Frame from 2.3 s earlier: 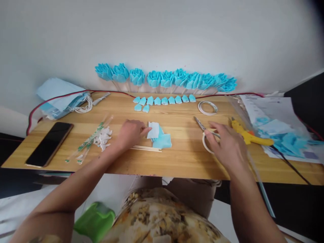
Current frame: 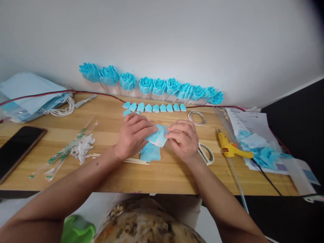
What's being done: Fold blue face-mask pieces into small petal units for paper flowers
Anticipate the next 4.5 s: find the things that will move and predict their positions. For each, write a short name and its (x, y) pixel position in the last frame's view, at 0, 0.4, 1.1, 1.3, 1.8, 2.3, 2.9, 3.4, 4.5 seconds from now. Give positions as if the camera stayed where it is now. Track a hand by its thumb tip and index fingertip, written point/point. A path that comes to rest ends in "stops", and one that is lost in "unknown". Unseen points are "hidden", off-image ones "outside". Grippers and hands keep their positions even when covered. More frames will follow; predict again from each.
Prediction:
blue and white face-mask piece: (158, 136) (160, 134) (152, 122) (152, 121) (155, 123) (156, 121) (156, 122) (156, 124) (155, 125)
left hand: (151, 132)/(160, 131) (158, 134)/(155, 136) (152, 121)/(153, 119) (151, 121)/(151, 118) (155, 125)/(157, 122) (158, 131)/(157, 113) (155, 128)/(154, 112) (154, 129)/(155, 115) (155, 126)/(152, 132)
right hand: (169, 132)/(164, 138) (168, 129)/(167, 129) (172, 127)/(165, 122) (167, 131)/(158, 126) (161, 130)/(160, 132) (163, 129)/(164, 129) (162, 129)/(162, 130) (158, 131)/(160, 114) (162, 134)/(155, 127)

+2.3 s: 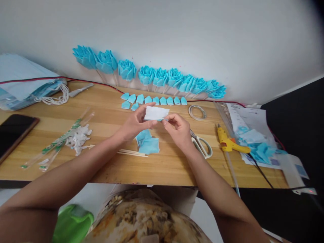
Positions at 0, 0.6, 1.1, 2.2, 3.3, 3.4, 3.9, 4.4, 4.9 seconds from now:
blue and white face-mask piece: (156, 113) (156, 114) (155, 117) (155, 118) (157, 115) (157, 114) (159, 116) (159, 123) (159, 128)
left hand: (159, 122)/(157, 104) (155, 119)/(154, 103) (154, 121)/(156, 106) (156, 118)/(152, 124) (160, 121)/(153, 128) (162, 125)/(155, 126) (157, 121)/(152, 124) (158, 125)/(152, 134) (157, 125)/(152, 135)
right hand: (163, 121)/(164, 122) (162, 121)/(162, 123) (159, 123)/(160, 106) (162, 126)/(155, 119) (162, 120)/(161, 110) (163, 120)/(162, 111) (158, 124)/(158, 118) (160, 122)/(160, 113) (160, 125)/(160, 123)

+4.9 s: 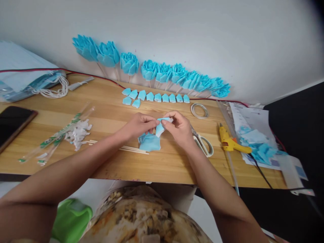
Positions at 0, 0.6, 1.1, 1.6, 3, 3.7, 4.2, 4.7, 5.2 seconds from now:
blue and white face-mask piece: (161, 126) (161, 125) (161, 122) (160, 118) stops
left hand: (159, 122)/(153, 132) (162, 119)/(155, 130) (159, 117)/(153, 127) (158, 116)/(153, 125) (158, 115)/(155, 122) (163, 119)/(153, 125) (162, 117)/(155, 125) (160, 113)/(156, 119) (159, 115)/(155, 122)
right hand: (162, 122)/(162, 120) (167, 122)/(160, 119) (168, 118)/(163, 108) (174, 112)/(173, 111) (161, 118)/(165, 123) (162, 118)/(167, 125) (161, 119)/(165, 125) stops

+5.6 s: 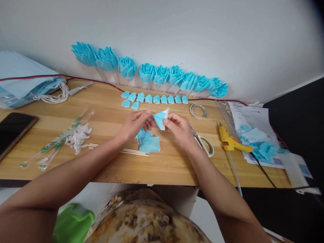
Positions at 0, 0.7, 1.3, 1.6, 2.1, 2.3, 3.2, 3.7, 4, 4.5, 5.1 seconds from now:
blue and white face-mask piece: (160, 119) (158, 120) (158, 126) (158, 125) (158, 120) (159, 122) (158, 122) (157, 120) (158, 122) stops
left hand: (155, 111)/(153, 124) (159, 121)/(153, 125) (161, 126)/(155, 127) (162, 127)/(155, 128) (158, 123)/(153, 126) (158, 125)/(152, 128) (160, 124)/(154, 125) (158, 121)/(152, 125) (159, 123)/(153, 126) (158, 117)/(153, 123) (162, 121)/(154, 125)
right hand: (162, 119)/(166, 126) (166, 120)/(163, 111) (164, 121)/(157, 120) (165, 120)/(158, 119) (171, 111)/(161, 112) (164, 118)/(163, 110) (163, 120)/(158, 121) (167, 115)/(163, 112) (159, 121)/(158, 126) (160, 120)/(161, 124) (158, 122)/(161, 128)

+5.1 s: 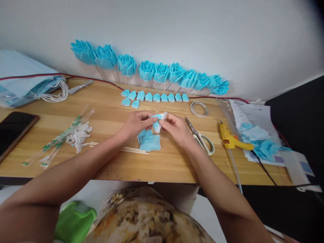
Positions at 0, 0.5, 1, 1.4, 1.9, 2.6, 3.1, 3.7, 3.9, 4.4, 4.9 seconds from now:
blue and white face-mask piece: (159, 121) (159, 122) (158, 120) (156, 115) (159, 122) (157, 123) (156, 121) (153, 117) (154, 117) stops
left hand: (162, 119)/(155, 123) (161, 121)/(154, 125) (161, 118)/(153, 123) (156, 113)/(150, 119) (161, 120)/(155, 125) (163, 120)/(155, 126) (161, 118)/(154, 123) (156, 113)/(153, 117) (158, 115)/(154, 118) (159, 115)/(153, 121) (160, 118)/(154, 121)
right hand: (158, 120)/(162, 126) (167, 114)/(165, 116) (155, 122)/(161, 129) (166, 116)/(166, 105) (160, 118)/(163, 122) (162, 118)/(159, 119) (164, 118)/(154, 116) (163, 120)/(154, 112) (158, 122)/(152, 123) (157, 120)/(158, 122) (158, 120)/(164, 113)

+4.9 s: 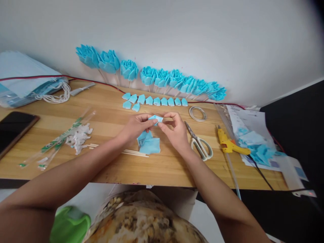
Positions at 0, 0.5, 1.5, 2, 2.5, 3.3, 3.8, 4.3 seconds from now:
left hand: (160, 121)/(155, 124) (162, 122)/(157, 125) (157, 115)/(153, 120) (161, 124)/(157, 123) (161, 125)/(155, 125) (156, 122)/(150, 126) stops
right hand: (159, 123)/(164, 117) (161, 123)/(164, 125) (159, 124)/(162, 127) (159, 124)/(161, 127) (158, 126)/(161, 129) (209, 104)/(202, 103) (193, 133)/(190, 132) (194, 130)/(191, 131)

